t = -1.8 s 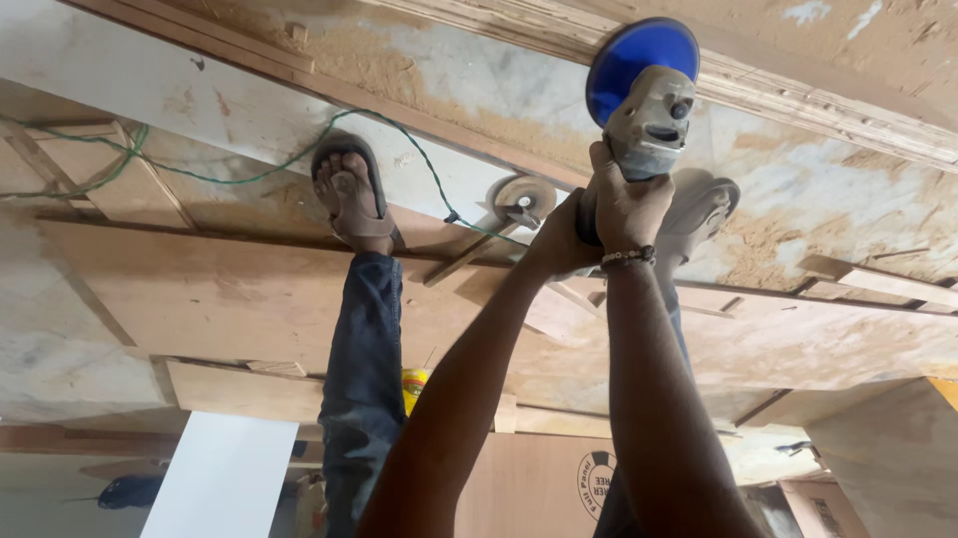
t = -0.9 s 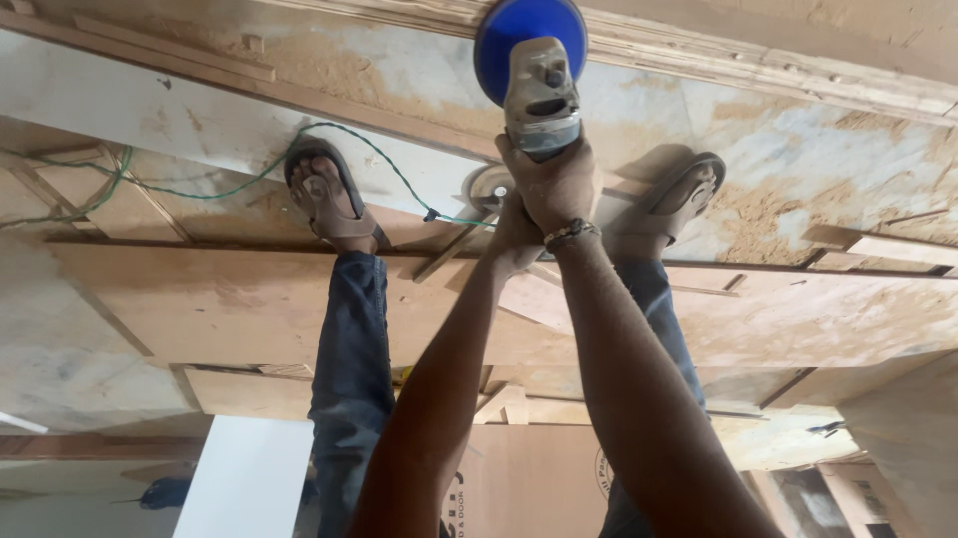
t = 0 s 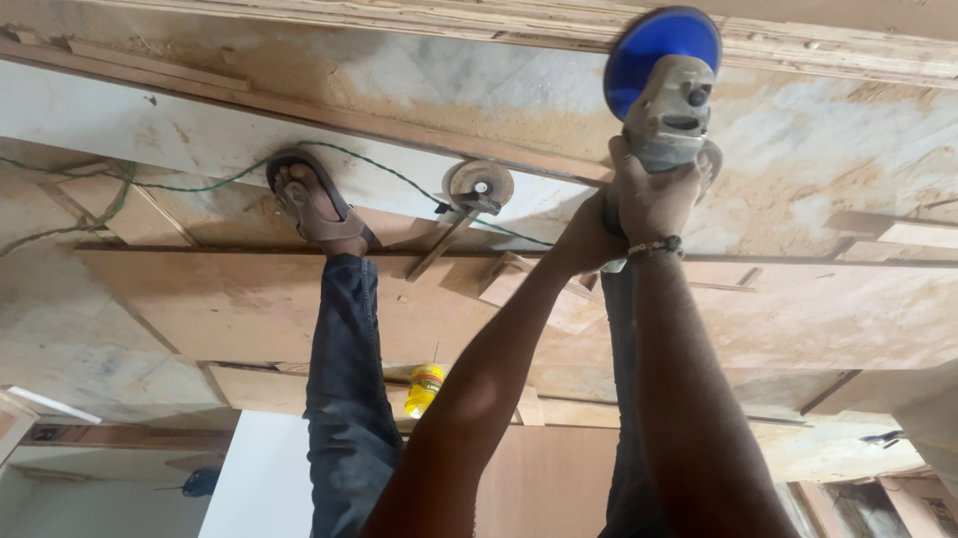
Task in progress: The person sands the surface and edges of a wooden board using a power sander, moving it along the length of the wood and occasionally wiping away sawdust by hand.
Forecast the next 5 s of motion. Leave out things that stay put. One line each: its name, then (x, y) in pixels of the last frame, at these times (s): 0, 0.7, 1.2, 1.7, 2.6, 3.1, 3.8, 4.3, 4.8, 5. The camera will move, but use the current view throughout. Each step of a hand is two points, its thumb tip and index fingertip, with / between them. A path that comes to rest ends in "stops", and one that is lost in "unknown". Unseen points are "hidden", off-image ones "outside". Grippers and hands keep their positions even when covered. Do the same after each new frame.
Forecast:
angle grinder sander with blue disc: (663, 123) (587, 115) (687, 136) (558, 125) (557, 135) (658, 141) (652, 134) (506, 100) (682, 129) (677, 123)
left hand: (650, 244)/(635, 198) (603, 217)/(600, 193) (657, 250)/(642, 207) (596, 236)/(586, 197) (592, 244)/(581, 204) (634, 253)/(622, 207) (632, 247)/(620, 208) (544, 205)/(542, 188) (642, 243)/(629, 208) (641, 238)/(625, 204)
right hand: (618, 144)/(650, 134) (545, 151)/(583, 147) (644, 150)/(690, 140) (524, 161)/(566, 147) (529, 167)/(577, 151) (613, 158)/(640, 149) (610, 149)/(638, 147) (478, 142)/(521, 124) (638, 136)/(669, 143) (634, 138)/(660, 134)

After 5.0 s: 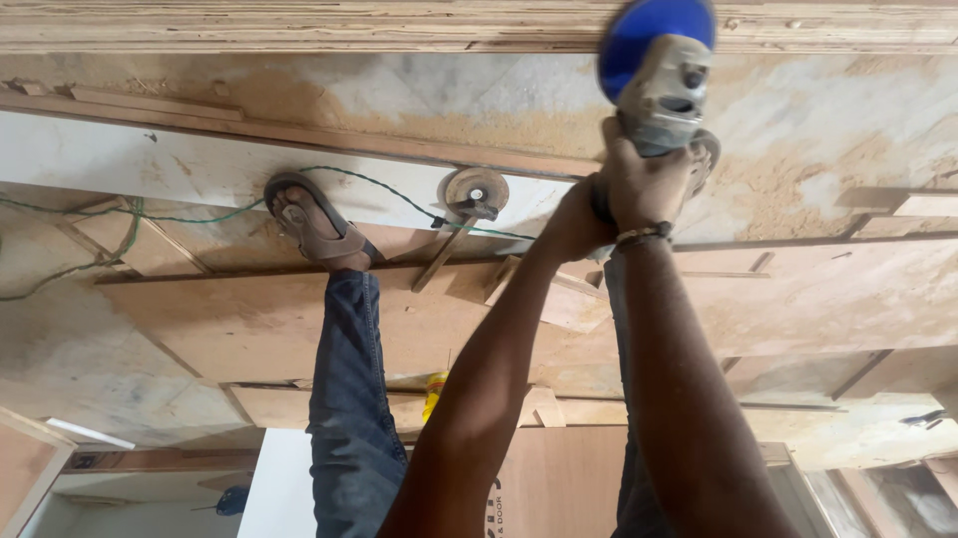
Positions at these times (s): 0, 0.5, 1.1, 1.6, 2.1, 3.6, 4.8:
angle grinder sander with blue disc: (659, 105) (625, 107) (481, 101) (678, 102) (526, 103) (550, 124) (489, 126)
left hand: (638, 228)/(621, 194) (621, 226)/(609, 198) (526, 203)/(521, 188) (653, 225)/(630, 184) (548, 206)/(546, 186) (579, 233)/(569, 206) (548, 236)/(535, 211)
right hand: (610, 126)/(641, 119) (581, 133)/(619, 127) (449, 144)/(494, 127) (625, 116)/(670, 112) (488, 140)/(530, 130) (511, 155)/(549, 160) (465, 168)/(515, 148)

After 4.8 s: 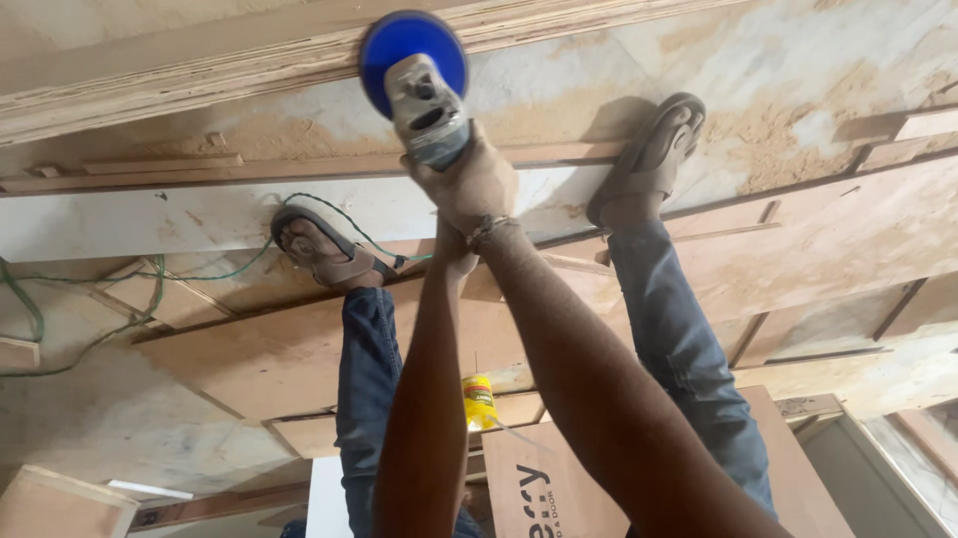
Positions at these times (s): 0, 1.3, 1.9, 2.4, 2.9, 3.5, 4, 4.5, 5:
angle grinder sander with blue disc: (428, 117) (690, 122) (778, 170) (754, 145) (740, 124) outside outside outside (659, 30)
green power cord: (347, 218) (355, 251) (337, 285) (285, 291) (409, 385) stops
left hand: (511, 214)/(496, 192) (441, 246)/(435, 241) (451, 217)/(444, 236) (477, 241)/(465, 223) (727, 206)/(702, 137) outside outside outside (583, 17)/(652, 53)
right hand: (409, 162)/(458, 133) (711, 123)/(676, 106) (861, 122)/(823, 121) (831, 97)/(791, 85) unknown

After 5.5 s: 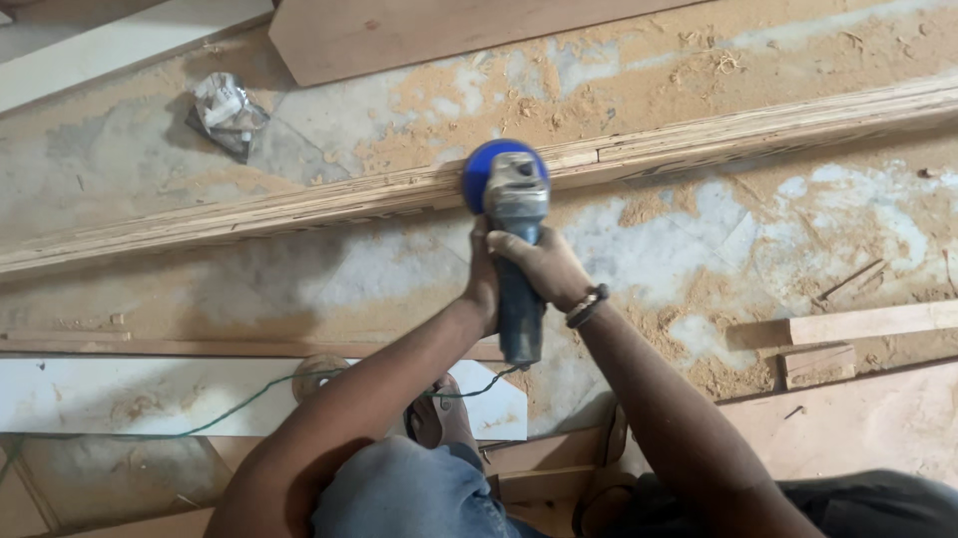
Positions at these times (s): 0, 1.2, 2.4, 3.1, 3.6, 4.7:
angle grinder sander with blue disc: (515, 227) (583, 223) (557, 220) (475, 231) (443, 232) (448, 250)
left hand: (471, 217)/(540, 251) (537, 204)/(604, 252) (512, 205)/(579, 243) (429, 224)/(502, 250) (400, 226)/(478, 247) (405, 243)/(487, 265)
right hand: (496, 240)/(501, 242) (562, 227)/(562, 239) (545, 218)/(538, 232) (457, 236)/(464, 245) (428, 239)/(438, 248) (431, 256)/(447, 263)

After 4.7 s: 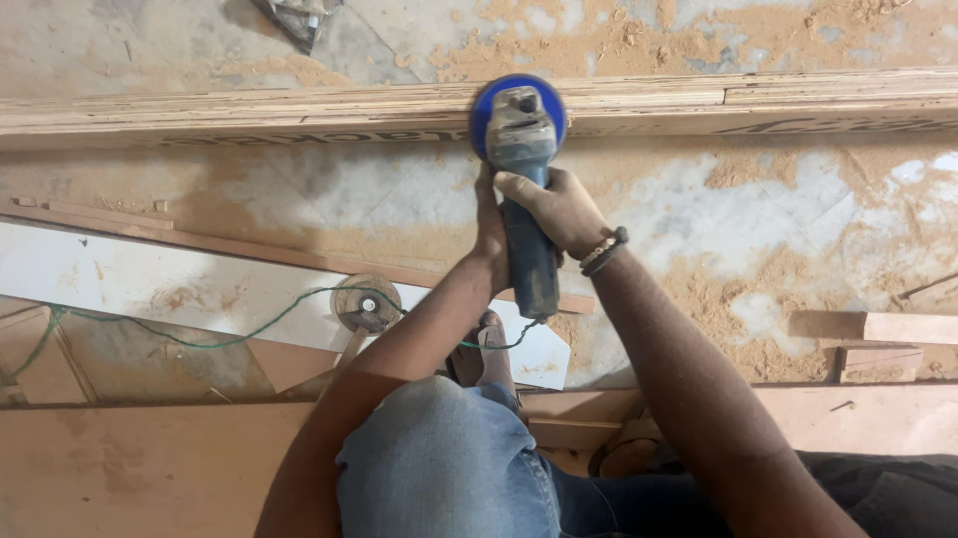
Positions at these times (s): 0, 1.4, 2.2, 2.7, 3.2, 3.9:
angle grinder sander with blue disc: (522, 176) (606, 167) (627, 221) (605, 199) (590, 177) (577, 175)
left hand: (479, 161)/(561, 200) (562, 150)/(636, 205) (575, 191)/(646, 218) (567, 176)/(610, 177) (540, 164)/(616, 186) (527, 166)/(610, 189)
right hand: (506, 180)/(514, 192) (595, 167)/(591, 184) (711, 316)/(713, 273) (778, 355)/(768, 320) (586, 198)/(564, 182) (576, 176)/(571, 190)

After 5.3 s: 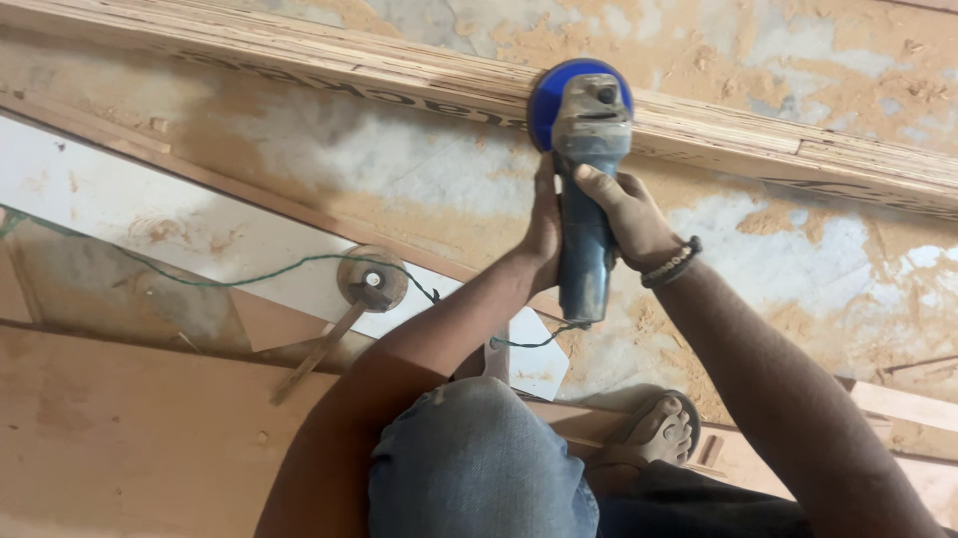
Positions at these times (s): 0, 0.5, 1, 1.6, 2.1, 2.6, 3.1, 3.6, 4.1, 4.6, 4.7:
angle grinder sander with blue disc: (588, 172) (633, 186) (579, 175) (576, 169) (588, 173) (582, 170) (580, 168) (530, 159) (657, 197) (535, 164) (562, 168)
left hand: (541, 152)/(622, 199) (587, 164)/(664, 218) (532, 161)/(614, 199) (528, 155)/(607, 197) (539, 153)/(621, 207) (539, 146)/(614, 199) (529, 145)/(609, 196) (484, 145)/(570, 187) (610, 167)/(678, 221) (494, 145)/(574, 192) (522, 146)/(598, 199)
right hand: (587, 171)/(571, 187) (635, 187)/(614, 204) (580, 177)/(567, 190) (573, 174)/(561, 182) (586, 170)/(571, 183) (583, 159)/(568, 177) (577, 159)/(562, 181) (529, 158)/(522, 178) (656, 192)/(629, 201) (533, 163)/(528, 176) (560, 165)/(551, 179)

